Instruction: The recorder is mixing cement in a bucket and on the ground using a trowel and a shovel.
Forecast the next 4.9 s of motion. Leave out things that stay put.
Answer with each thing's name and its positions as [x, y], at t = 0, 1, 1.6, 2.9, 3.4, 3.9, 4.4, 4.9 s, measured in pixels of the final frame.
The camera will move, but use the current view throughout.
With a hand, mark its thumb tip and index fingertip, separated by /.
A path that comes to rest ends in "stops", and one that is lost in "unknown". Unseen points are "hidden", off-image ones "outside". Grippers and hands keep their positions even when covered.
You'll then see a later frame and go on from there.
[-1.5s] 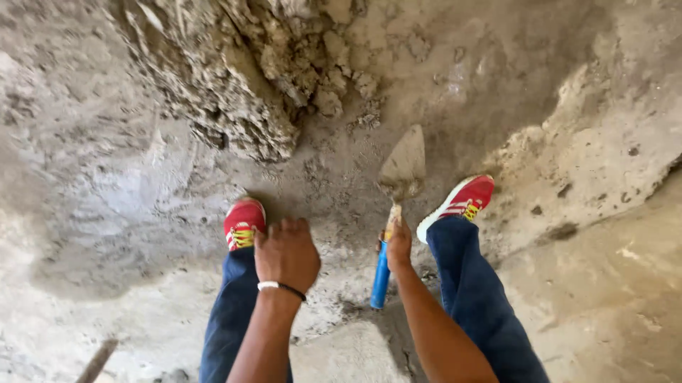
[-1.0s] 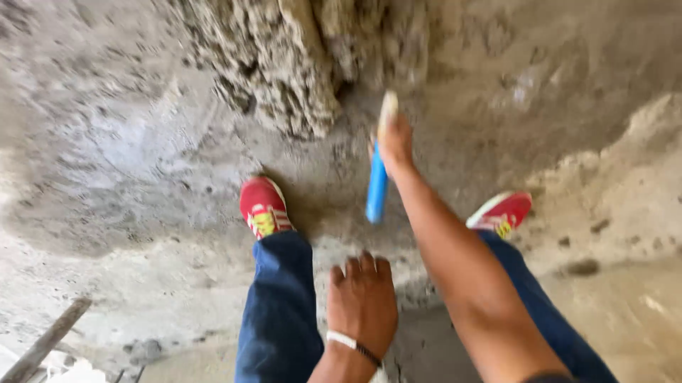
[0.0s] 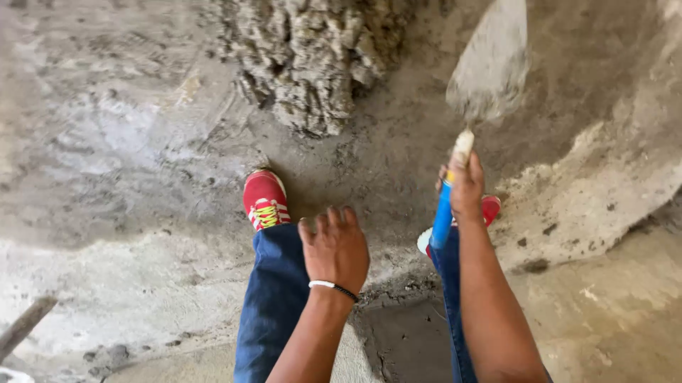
trowel with blue handle: [469, 128] [426, 22] [358, 71] [529, 181] outside outside outside outside
left hand: [351, 232]/[344, 214] [353, 229]/[345, 205] [364, 239]/[355, 216] [319, 295]/[309, 278] [469, 376]/[454, 368] outside outside outside
right hand: [455, 157]/[453, 154] [419, 69]/[438, 46] [358, 108]/[375, 70] [537, 226]/[543, 198] outside outside outside outside

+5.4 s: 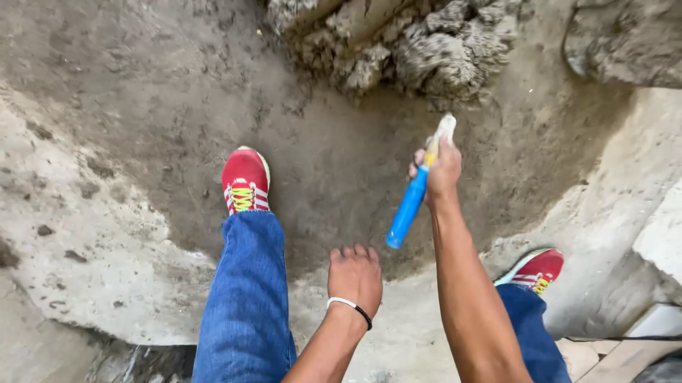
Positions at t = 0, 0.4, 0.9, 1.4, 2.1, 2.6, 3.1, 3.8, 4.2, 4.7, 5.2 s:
trowel with blue handle: [447, 122] [397, 55] [437, 213] [423, 120] [466, 95] [410, 109] [380, 119] [331, 92] [291, 60] [453, 187] [485, 159]
left hand: [368, 263]/[364, 252] [361, 251]/[357, 242] [366, 258]/[365, 245] [368, 250]/[364, 240] [360, 241]/[358, 229] [354, 235]/[350, 223] [346, 233]/[342, 221] [336, 246]/[334, 235] [331, 238]/[330, 229] [345, 215]/[343, 205] [363, 231]/[357, 220]
right hand: [447, 133]/[427, 143] [391, 90]/[412, 76] [416, 232]/[423, 227] [401, 142]/[410, 136] [429, 136]/[455, 117] [389, 153]/[412, 126] [359, 165]/[384, 138] [326, 129]/[344, 100] [300, 95]/[311, 58] [445, 204]/[440, 197] [487, 165]/[476, 171]

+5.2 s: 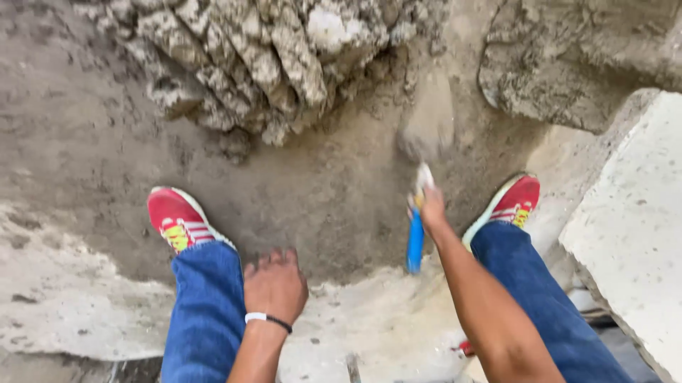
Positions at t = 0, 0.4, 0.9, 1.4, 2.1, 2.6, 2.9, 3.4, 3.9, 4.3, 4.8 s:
trowel with blue handle: [424, 172] [427, 78] [335, 67] [485, 40] [324, 131] [299, 113] [324, 160] [315, 133] [246, 161] [399, 194] [288, 83]
left hand: [294, 273]/[289, 261] [297, 268]/[294, 255] [303, 267]/[301, 252] [327, 264]/[314, 249] [314, 192]/[324, 186] [324, 245]/[328, 237] [267, 269]/[269, 258] [260, 310]/[261, 294] [245, 310]/[243, 297] [216, 317]/[216, 301] [293, 303]/[287, 282]
right hand: [426, 179]/[417, 185] [425, 85]/[417, 98] [346, 107]/[358, 87] [477, 36]/[474, 56] [320, 165]/[343, 132] [309, 144]/[316, 131] [313, 213]/[338, 171] [318, 181]/[337, 149] [260, 191]/[279, 179] [405, 241]/[424, 211] [299, 124]/[305, 95]

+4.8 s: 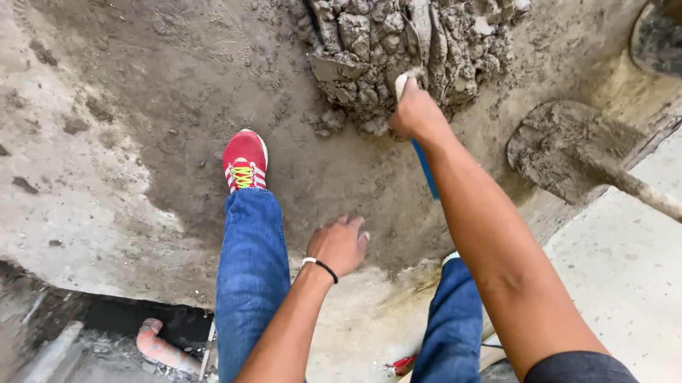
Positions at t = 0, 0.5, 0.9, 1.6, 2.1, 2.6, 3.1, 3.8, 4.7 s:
trowel with blue handle: [406, 80] [499, 183] [488, 140] [444, 106] [457, 120] [509, 111] [483, 87] [315, 43] [420, 81]
left hand: [366, 236]/[358, 222] [360, 227]/[351, 212] [385, 230]/[375, 215] [385, 220]/[375, 208] [372, 224]/[362, 212] [362, 222]/[353, 208] [357, 219]/[349, 207] [292, 195]/[286, 184] [329, 217]/[318, 204]
right hand: [401, 111]/[411, 93] [479, 214]/[482, 206] [473, 155]/[484, 149] [428, 136]/[455, 113] [435, 156]/[459, 142] [476, 154]/[502, 140] [460, 131]/[467, 111] [309, 56]/[317, 55] [430, 90]/[404, 103]

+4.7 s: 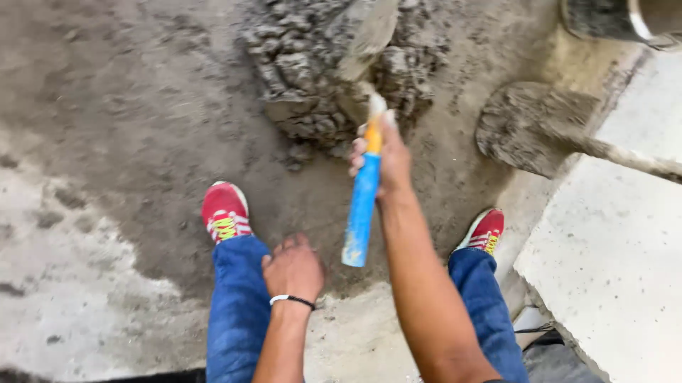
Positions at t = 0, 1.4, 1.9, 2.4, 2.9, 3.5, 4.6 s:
trowel with blue handle: [376, 106] [548, 214] [545, 204] [548, 156] [490, 180] [441, 238] [464, 221]
shovel with wooden handle: [575, 140] [578, 151] [576, 136] [574, 113] [571, 74] [439, 283] [393, 300]
left hand: [317, 255]/[304, 243] outside unknown
right hand: [388, 113]/[366, 129] [528, 259]/[540, 234] [548, 221]/[546, 212] [540, 168]/[548, 158] [479, 195]/[484, 186] [449, 254]/[440, 262] [474, 238]/[471, 235]

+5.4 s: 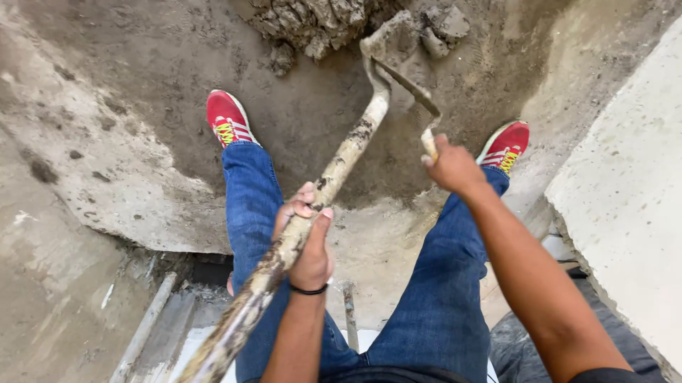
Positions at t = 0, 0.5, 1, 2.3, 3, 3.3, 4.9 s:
trowel with blue handle: [429, 128] [453, 114] [422, 95] [432, 147] [418, 74] [410, 56] [398, 119]
shovel with wooden handle: [332, 179] [255, 167] [309, 183] [271, 179] hidden hidden [280, 188]
left hand: [327, 216]/[308, 216] [269, 185]/[256, 183] [314, 215]/[310, 216] [231, 193]/[213, 200] unknown
right hand: [430, 161]/[441, 146] [465, 127]/[471, 122] [426, 105]/[432, 100] [421, 164]/[426, 169] [414, 82]/[403, 90] [403, 60]/[392, 70] [381, 134]/[378, 139]

